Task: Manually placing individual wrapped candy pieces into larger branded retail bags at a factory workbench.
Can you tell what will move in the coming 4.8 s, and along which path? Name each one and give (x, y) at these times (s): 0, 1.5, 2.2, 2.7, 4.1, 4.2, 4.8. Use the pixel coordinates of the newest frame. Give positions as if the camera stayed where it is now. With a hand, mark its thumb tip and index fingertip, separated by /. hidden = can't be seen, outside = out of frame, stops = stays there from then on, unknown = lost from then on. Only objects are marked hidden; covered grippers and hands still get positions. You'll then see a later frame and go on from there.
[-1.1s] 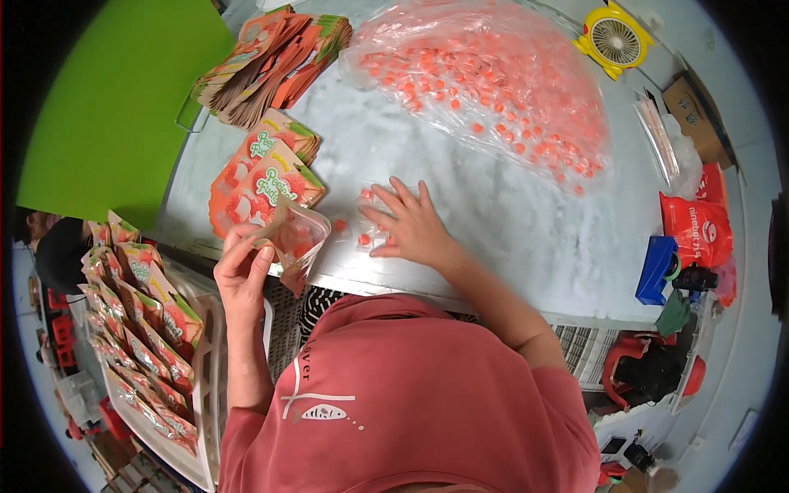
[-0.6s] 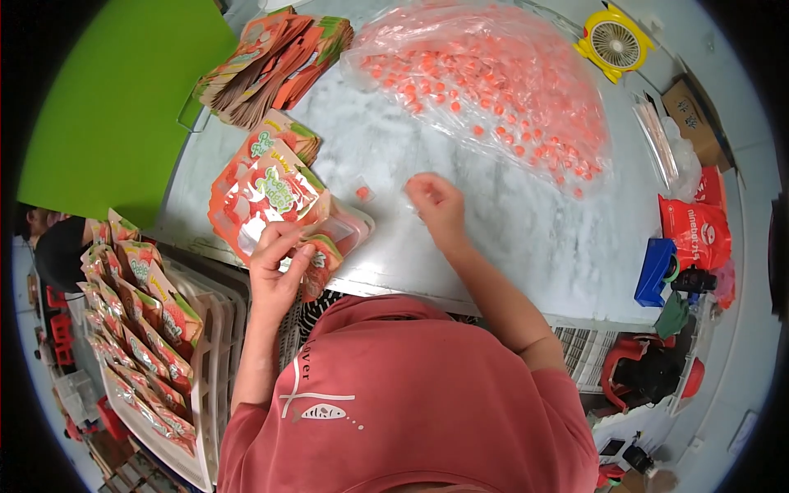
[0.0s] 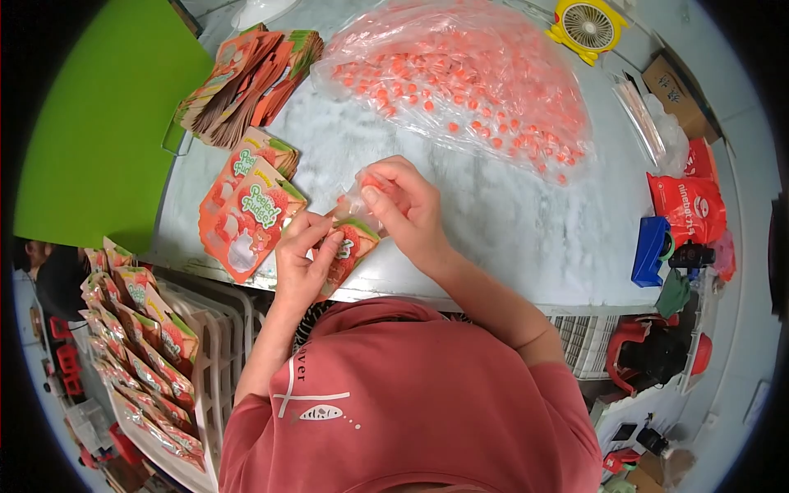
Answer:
orange and green candy pouch: (348, 246) (275, 267) (326, 256) (346, 259) (348, 275) stops
left hand: (338, 235)/(337, 221) (249, 278)/(246, 266) (312, 250)/(309, 234) (325, 263)/(324, 240) (323, 266)/(333, 252) (320, 266)/(329, 252) (307, 268)/(319, 260)
right hand: (370, 189)/(365, 177) (339, 250)/(335, 230) (334, 206)/(329, 196) (368, 271)/(358, 260) (379, 314)/(370, 293) (374, 314)/(365, 291) (378, 279)/(385, 262)

